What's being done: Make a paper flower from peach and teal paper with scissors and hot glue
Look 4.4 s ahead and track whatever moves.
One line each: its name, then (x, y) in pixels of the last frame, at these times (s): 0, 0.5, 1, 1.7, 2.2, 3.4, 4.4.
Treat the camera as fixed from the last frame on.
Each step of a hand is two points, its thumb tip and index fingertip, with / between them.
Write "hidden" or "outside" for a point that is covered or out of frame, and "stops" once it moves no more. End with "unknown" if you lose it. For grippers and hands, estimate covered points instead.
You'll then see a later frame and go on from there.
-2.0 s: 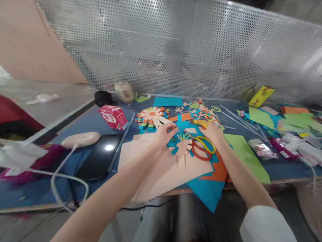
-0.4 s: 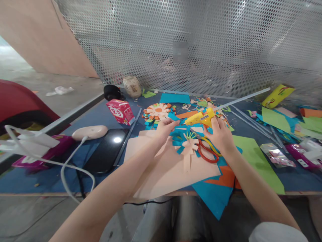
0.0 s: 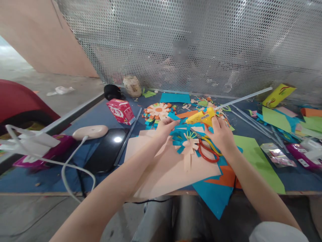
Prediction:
yellow hot glue gun: (203, 117) (204, 116) (207, 116) (217, 125) (224, 129) stops
peach and teal paper flower with green loops: (188, 143) (188, 143) (188, 143) (188, 143) (188, 143) (188, 148) (189, 131)
left hand: (180, 121)/(176, 125) (181, 121)/(176, 125) (182, 121)/(177, 125) (185, 122)/(180, 128) (193, 133)/(191, 136) (185, 143)/(179, 138) (184, 121)/(178, 121)
right hand: (206, 125)/(209, 120) (208, 125)/(210, 118) (208, 125)/(212, 118) (216, 128)/(225, 126) (194, 133)/(194, 131) (206, 124)/(207, 127) (199, 136)/(200, 135)

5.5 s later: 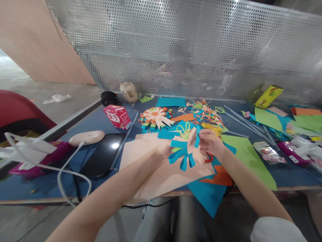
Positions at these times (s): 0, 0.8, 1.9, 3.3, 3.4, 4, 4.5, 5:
peach and teal paper flower with green loops: (187, 146) (185, 125) (192, 132) (192, 133) (192, 133) (192, 134) (193, 133) (194, 138)
right hand: (198, 135)/(202, 139) (207, 121)/(208, 123) (206, 127)/(204, 128) (204, 129)/(203, 129) (200, 134)/(202, 129) (197, 133)/(199, 128) (198, 131)/(199, 128) (214, 148)/(202, 148)

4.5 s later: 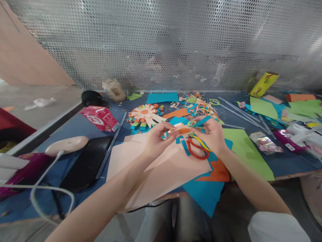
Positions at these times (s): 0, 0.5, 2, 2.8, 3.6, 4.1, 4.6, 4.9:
peach and teal paper flower with green loops: (185, 130) (185, 137) (173, 118) (140, 100) (154, 106) (157, 105) (159, 109) (156, 106)
left hand: (177, 132)/(174, 131) (175, 140)/(175, 143) (169, 120)/(166, 123) (138, 105)/(138, 106) (150, 110)/(147, 113) (153, 110)/(149, 114) stops
right hand: (190, 128)/(192, 124) (207, 147)/(194, 148) (206, 113)/(211, 106) (304, 97)/(303, 106) (212, 137)/(215, 128) (267, 180)/(263, 166) outside/(281, 234) (240, 182)/(231, 161)

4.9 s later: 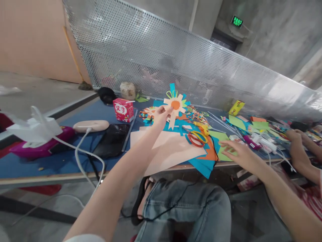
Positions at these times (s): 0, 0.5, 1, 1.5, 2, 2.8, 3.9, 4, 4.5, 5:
yellow hot glue gun: (202, 127) hidden hidden hidden hidden hidden (198, 124) (203, 118) (203, 111) (194, 114)
peach and teal paper flower with green loops: (176, 105) (181, 113) (187, 118) (189, 119) (186, 121) (188, 119) (175, 113) (175, 113) (173, 114) (172, 114)
left hand: (174, 108)/(169, 109) (178, 113)/(177, 112) (184, 121)/(188, 119) (185, 122)/(192, 121) (183, 119)/(182, 105) (181, 113)/(185, 124) (178, 114)/(173, 116) (176, 114)/(172, 116) stops
right hand: (224, 154)/(218, 144) (191, 116)/(190, 115) (195, 125)/(191, 123) (195, 123)/(190, 123) (195, 119)/(194, 119) (196, 118)/(196, 117) (200, 125)/(203, 126) (202, 121)/(205, 123) (201, 115)/(208, 115) (195, 120)/(199, 115)

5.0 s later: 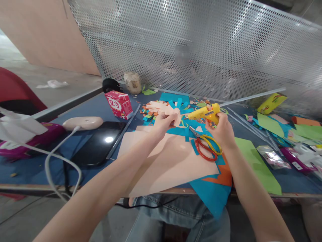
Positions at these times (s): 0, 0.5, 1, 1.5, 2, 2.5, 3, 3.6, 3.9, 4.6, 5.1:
yellow hot glue gun: (206, 113) (205, 113) (206, 112) (207, 112) (211, 110) (216, 121) hidden hidden hidden hidden hidden
peach and teal paper flower with green loops: (176, 113) (176, 114) (177, 114) (178, 114) (178, 114) (184, 122) (192, 129) (196, 123) (199, 120) (196, 125) (194, 126)
left hand: (179, 115)/(176, 118) (178, 115)/(174, 117) (178, 114)/(174, 117) (179, 115)/(175, 118) (178, 115)/(173, 118) (181, 120)/(181, 119) (189, 124)/(188, 132) (190, 131)/(197, 119) (185, 131)/(191, 124) (188, 130)/(191, 126) (187, 117)/(190, 104)
right hand: (207, 122)/(214, 115) (207, 122)/(212, 116) (208, 121)/(212, 116) (209, 120)/(213, 116) (209, 118)/(218, 115) (217, 123)/(221, 121) (198, 128)/(197, 127) (203, 124)/(202, 125) (208, 128)/(204, 127) (204, 128)/(202, 127) (199, 124)/(202, 127)

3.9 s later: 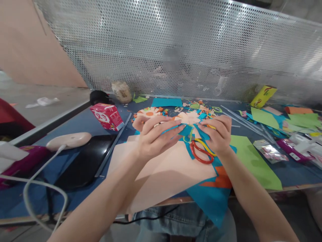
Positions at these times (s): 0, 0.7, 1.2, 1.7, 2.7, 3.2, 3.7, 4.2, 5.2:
peach and teal paper flower with green loops: (189, 123) (187, 129) (185, 130) (186, 128) (183, 127) (188, 127) stops
left hand: (177, 136)/(180, 128) (178, 135)/(181, 130) (175, 121)/(178, 108) (175, 119)/(177, 114) (176, 126)/(178, 119) (176, 131)/(182, 127) stops
right hand: (200, 130)/(195, 130) (196, 130)/(193, 130) (190, 127)/(194, 129) (191, 127)/(196, 128) (194, 130)/(189, 130) (199, 129)/(192, 129) stops

